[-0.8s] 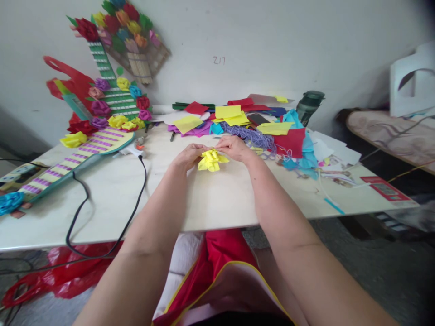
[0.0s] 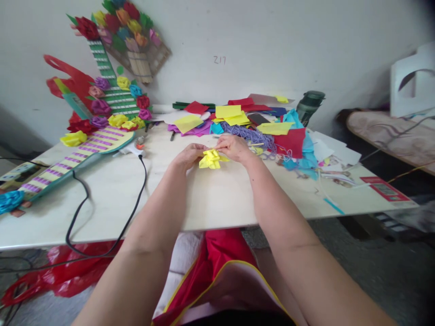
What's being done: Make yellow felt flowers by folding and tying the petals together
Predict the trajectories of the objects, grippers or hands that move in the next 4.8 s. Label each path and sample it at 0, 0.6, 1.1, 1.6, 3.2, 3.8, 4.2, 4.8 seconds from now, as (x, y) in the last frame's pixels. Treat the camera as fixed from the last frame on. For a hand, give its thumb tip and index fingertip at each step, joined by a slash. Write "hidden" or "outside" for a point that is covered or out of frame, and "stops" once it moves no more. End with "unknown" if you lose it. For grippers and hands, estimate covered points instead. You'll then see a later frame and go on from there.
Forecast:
left hand: (213, 153)/(210, 154) (216, 151)/(211, 152) (216, 150)/(211, 153) (214, 150)/(211, 153) (201, 145)/(206, 144) (202, 148)/(207, 143) (200, 146)/(206, 140) (209, 141)/(206, 144)

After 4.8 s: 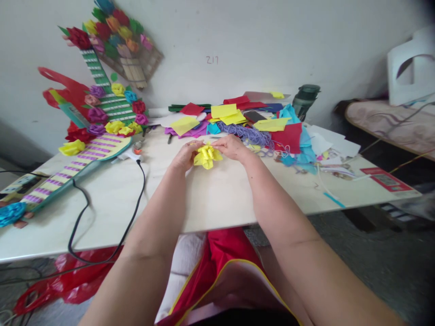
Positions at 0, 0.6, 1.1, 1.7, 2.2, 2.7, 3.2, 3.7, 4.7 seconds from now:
thin wooden stick: (228, 145) (228, 147) (230, 146) (228, 146) (231, 146) (232, 144) (232, 146) (233, 142) (236, 140)
left hand: (205, 142)/(203, 145) (205, 147)/(202, 147) (209, 148)/(205, 151) (208, 150)/(205, 150) (209, 150)/(206, 150) (208, 154)/(206, 155) (214, 150)/(208, 152) (213, 149)/(208, 151) (204, 156)/(207, 142)

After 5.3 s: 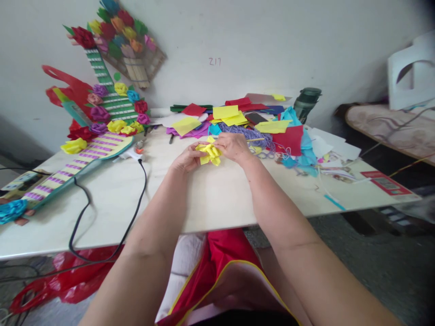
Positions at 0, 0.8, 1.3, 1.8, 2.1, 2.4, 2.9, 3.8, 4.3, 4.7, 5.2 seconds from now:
yellow folded flower: (209, 152) (209, 151) (209, 150) (209, 149) (209, 150) (209, 150) (210, 149) (204, 146) (202, 142) stops
left hand: (207, 155)/(207, 145) (205, 153)/(205, 144) (204, 153)/(204, 144) (203, 153)/(203, 144) (203, 153)/(204, 144) (202, 152)/(204, 144) (199, 148)/(204, 144) (200, 140)/(198, 141) (197, 137)/(194, 139) stops
right hand: (216, 144)/(215, 147) (216, 143)/(216, 146) (220, 143)/(220, 145) (222, 142)/(221, 144) (222, 143)/(222, 145) (223, 143)/(222, 145) (223, 143)/(222, 145) (223, 142)/(223, 144) (221, 144)/(221, 148) (222, 146)/(222, 150) (223, 145)/(223, 150)

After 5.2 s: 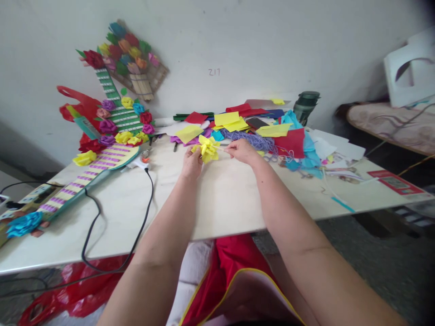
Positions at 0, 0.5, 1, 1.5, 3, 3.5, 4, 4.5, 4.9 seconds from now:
yellow folded flower: (208, 149) (209, 152) (210, 150) (215, 152) (216, 154) (215, 160) (215, 160) (215, 164) (214, 164)
thin wooden stick: (239, 148) (239, 147) (233, 145) (232, 145) (230, 146) (228, 149) (228, 148) (226, 150) (226, 151)
left hand: (203, 145)/(198, 147) (203, 146)/(199, 147) (204, 145)/(200, 147) (212, 146)/(206, 148) (214, 149)/(210, 148) (214, 150)/(213, 150) (215, 152)/(209, 153) stops

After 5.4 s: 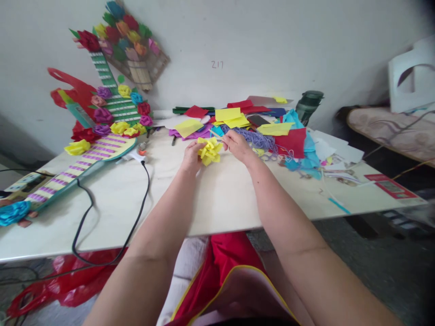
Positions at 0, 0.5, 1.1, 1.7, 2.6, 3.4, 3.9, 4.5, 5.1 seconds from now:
yellow folded flower: (209, 150) (205, 149) (206, 148) (208, 149) (211, 151) (212, 152) (213, 155) (213, 158) (213, 159)
thin wooden stick: (228, 141) (232, 143) (233, 144) (231, 143) (225, 143) (225, 143) (225, 145) (225, 146) (224, 149)
right hand: (223, 137)/(223, 144) (220, 146)/(223, 152) (223, 147)/(224, 151) (221, 147)/(216, 144) (221, 148)/(211, 140) (221, 148)/(212, 139) (220, 149)/(210, 141) (220, 150)/(209, 144) (219, 151)/(207, 145)

